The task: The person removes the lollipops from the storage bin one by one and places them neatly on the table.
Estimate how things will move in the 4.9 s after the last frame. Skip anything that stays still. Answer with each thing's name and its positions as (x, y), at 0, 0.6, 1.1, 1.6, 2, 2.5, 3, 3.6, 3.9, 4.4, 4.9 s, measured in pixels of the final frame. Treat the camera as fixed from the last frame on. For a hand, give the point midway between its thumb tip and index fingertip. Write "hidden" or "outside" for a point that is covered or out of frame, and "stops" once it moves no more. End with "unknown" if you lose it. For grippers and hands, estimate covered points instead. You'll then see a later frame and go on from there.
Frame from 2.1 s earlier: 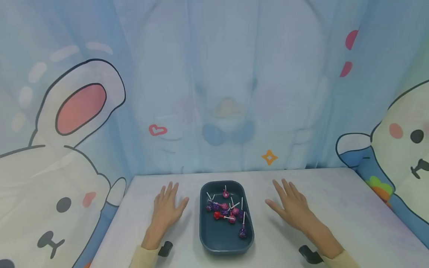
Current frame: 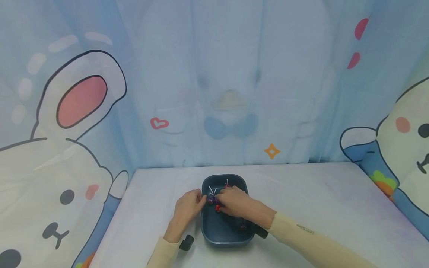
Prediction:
red lollipop: (218, 208) hidden hidden hidden (218, 200) (223, 197) (230, 193) (242, 187) (249, 187) (258, 191) (264, 197)
right hand: (230, 203) (229, 206) (229, 206) (228, 205) (228, 198) (233, 197) (241, 193) (253, 190) (259, 189) (269, 193) (274, 198)

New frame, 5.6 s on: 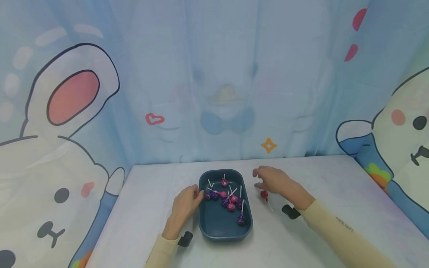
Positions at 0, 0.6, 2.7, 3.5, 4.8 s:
pink lollipop: (224, 195) (224, 195) hidden (223, 186) (244, 184)
right hand: (265, 181) (250, 176) (234, 192) (238, 188) (256, 186)

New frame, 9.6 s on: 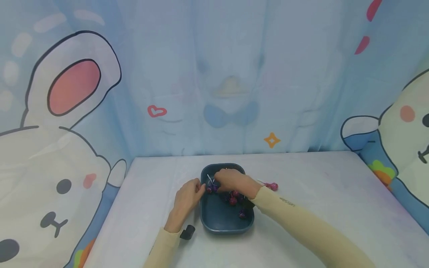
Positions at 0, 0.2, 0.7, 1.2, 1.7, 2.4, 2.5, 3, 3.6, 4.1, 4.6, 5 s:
purple lollipop: (216, 188) (216, 187) (215, 188) (215, 187) (218, 183) (228, 181) (230, 179) (242, 173) (255, 173) (270, 176) (280, 180) (281, 183)
right hand: (230, 186) (230, 188) (229, 188) (227, 188) (229, 186) (240, 184) (242, 184) (253, 177) (266, 177) (279, 179) (288, 182) (291, 185)

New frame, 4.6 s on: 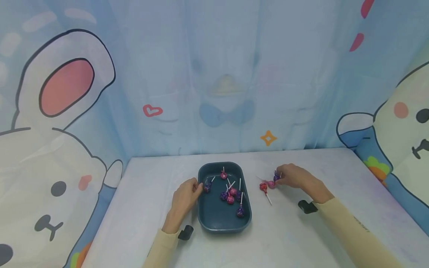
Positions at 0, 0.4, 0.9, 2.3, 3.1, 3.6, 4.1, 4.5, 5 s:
right hand: (285, 179) (288, 183) (287, 180) (262, 166) (237, 168) (226, 176) (221, 184) (219, 186) (220, 189)

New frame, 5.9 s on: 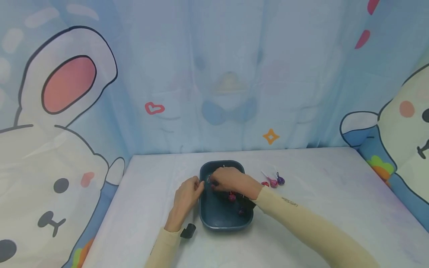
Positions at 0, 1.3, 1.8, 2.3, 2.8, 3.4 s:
purple lollipop: (213, 182) (229, 178) (238, 173) (250, 167) (264, 169) (271, 173)
right hand: (225, 185) (240, 178) (250, 174) (260, 169) (274, 171) (280, 174)

